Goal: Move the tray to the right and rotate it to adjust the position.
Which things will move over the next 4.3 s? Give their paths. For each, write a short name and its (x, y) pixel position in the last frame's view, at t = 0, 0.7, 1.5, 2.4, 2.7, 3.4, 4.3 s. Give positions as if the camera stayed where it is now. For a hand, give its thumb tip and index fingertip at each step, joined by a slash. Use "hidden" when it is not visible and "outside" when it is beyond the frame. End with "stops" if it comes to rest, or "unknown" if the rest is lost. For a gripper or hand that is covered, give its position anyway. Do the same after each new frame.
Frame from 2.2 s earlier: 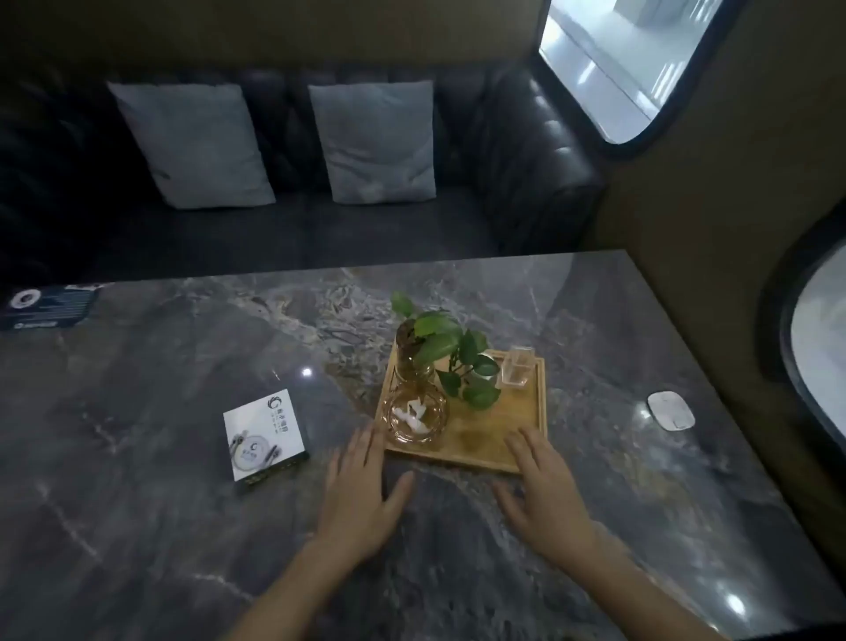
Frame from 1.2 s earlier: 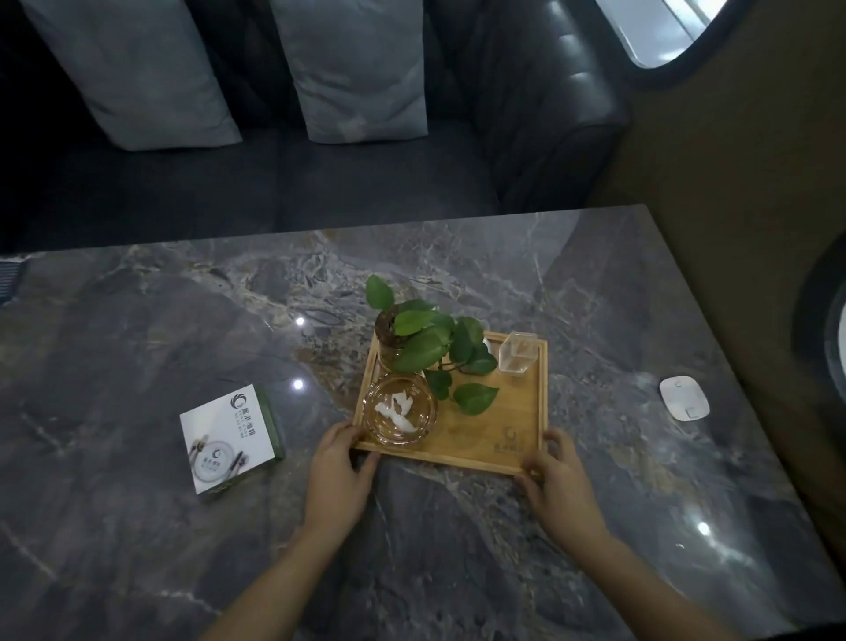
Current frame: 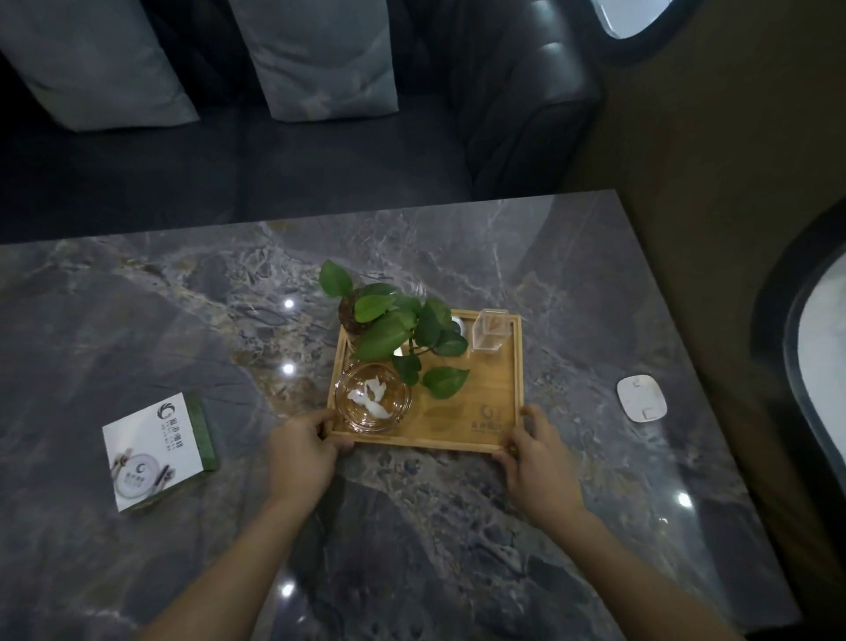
wooden tray with plant and glassware: (428, 378) (469, 341) (478, 328) (475, 332) (484, 328) (517, 315) (546, 302)
left hand: (354, 440)/(346, 412) (404, 404)/(396, 378) (416, 393)/(395, 368) (381, 394)/(388, 393) (387, 367)/(392, 363) (427, 294)/(431, 289) (472, 236)/(489, 240)
right hand: (498, 451)/(510, 449) (539, 412)/(549, 403) (569, 319)/(568, 319) (543, 269)/(541, 269) (559, 277)/(560, 279) (603, 311)/(608, 319) (625, 350)/(630, 356)

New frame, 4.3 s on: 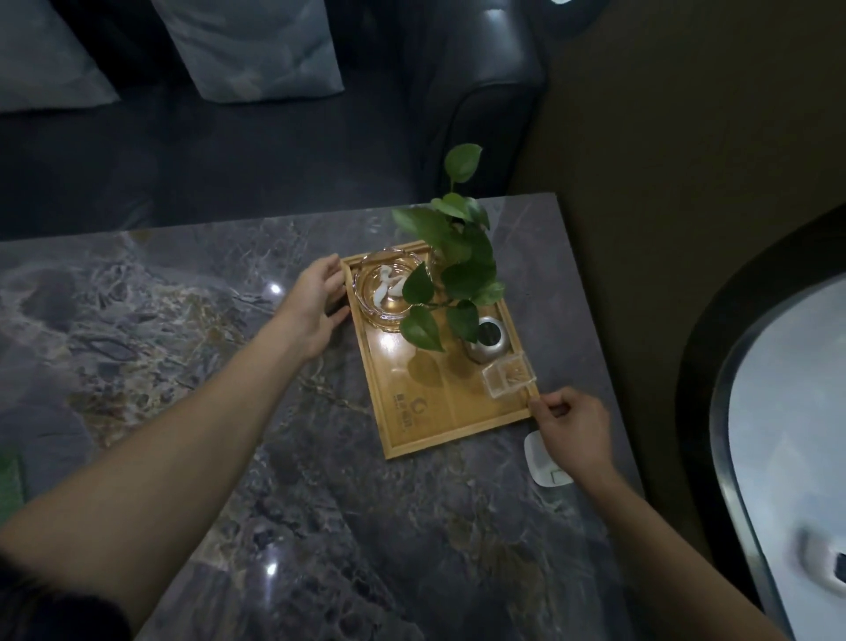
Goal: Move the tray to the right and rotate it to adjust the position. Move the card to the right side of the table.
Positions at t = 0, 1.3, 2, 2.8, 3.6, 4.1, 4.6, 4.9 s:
wooden tray with plant and glassware: (435, 341) (443, 339) (461, 339) (513, 332) (539, 329) stops
left hand: (342, 259)/(360, 265) (442, 445)/(421, 377) (465, 444)/(444, 376) (513, 445)/(495, 368) (540, 439)/(517, 365) (449, 483)/(435, 420) (192, 588)/(206, 504) (97, 616)/(112, 553)
right hand: (535, 399)/(537, 408) (452, 446)/(453, 433) (477, 438)/(475, 429) (527, 436)/(523, 425) (546, 438)/(543, 421) (478, 481)/(493, 431) (252, 576)/(287, 495) (147, 608)/(183, 525)

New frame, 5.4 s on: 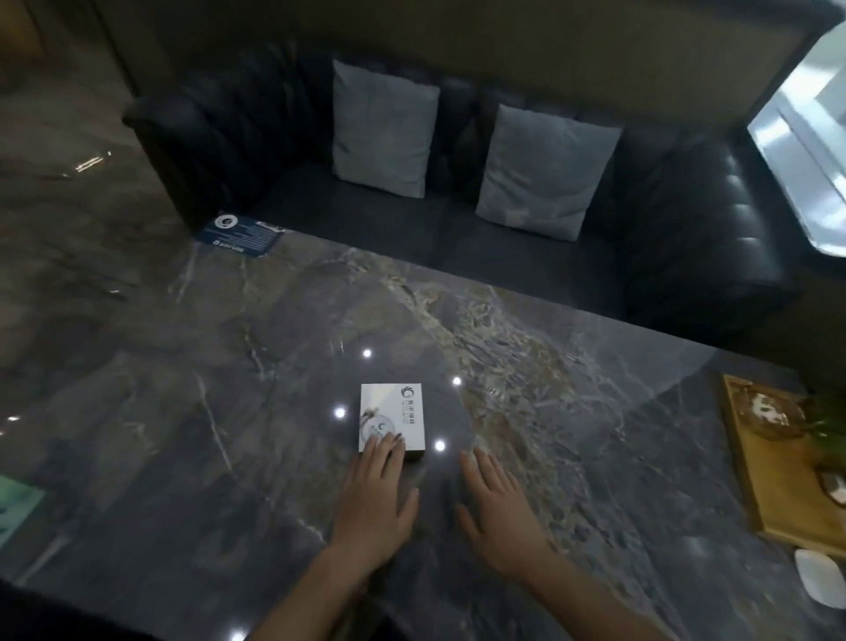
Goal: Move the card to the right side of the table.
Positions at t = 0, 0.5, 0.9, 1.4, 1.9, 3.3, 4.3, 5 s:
white and green card box: (391, 418) (393, 420) (400, 425) (447, 465) (498, 506) (717, 621) outside outside
left hand: (421, 488)/(404, 442) (380, 459)/(368, 432) (372, 447)/(371, 443) (416, 498)/(405, 480) (473, 510)/(466, 495) (734, 626)/(721, 610) outside outside
right hand: (460, 500)/(467, 448) (413, 469)/(405, 425) (422, 459)/(414, 433) (474, 494)/(474, 486) (540, 548)/(540, 536) outside outside outside

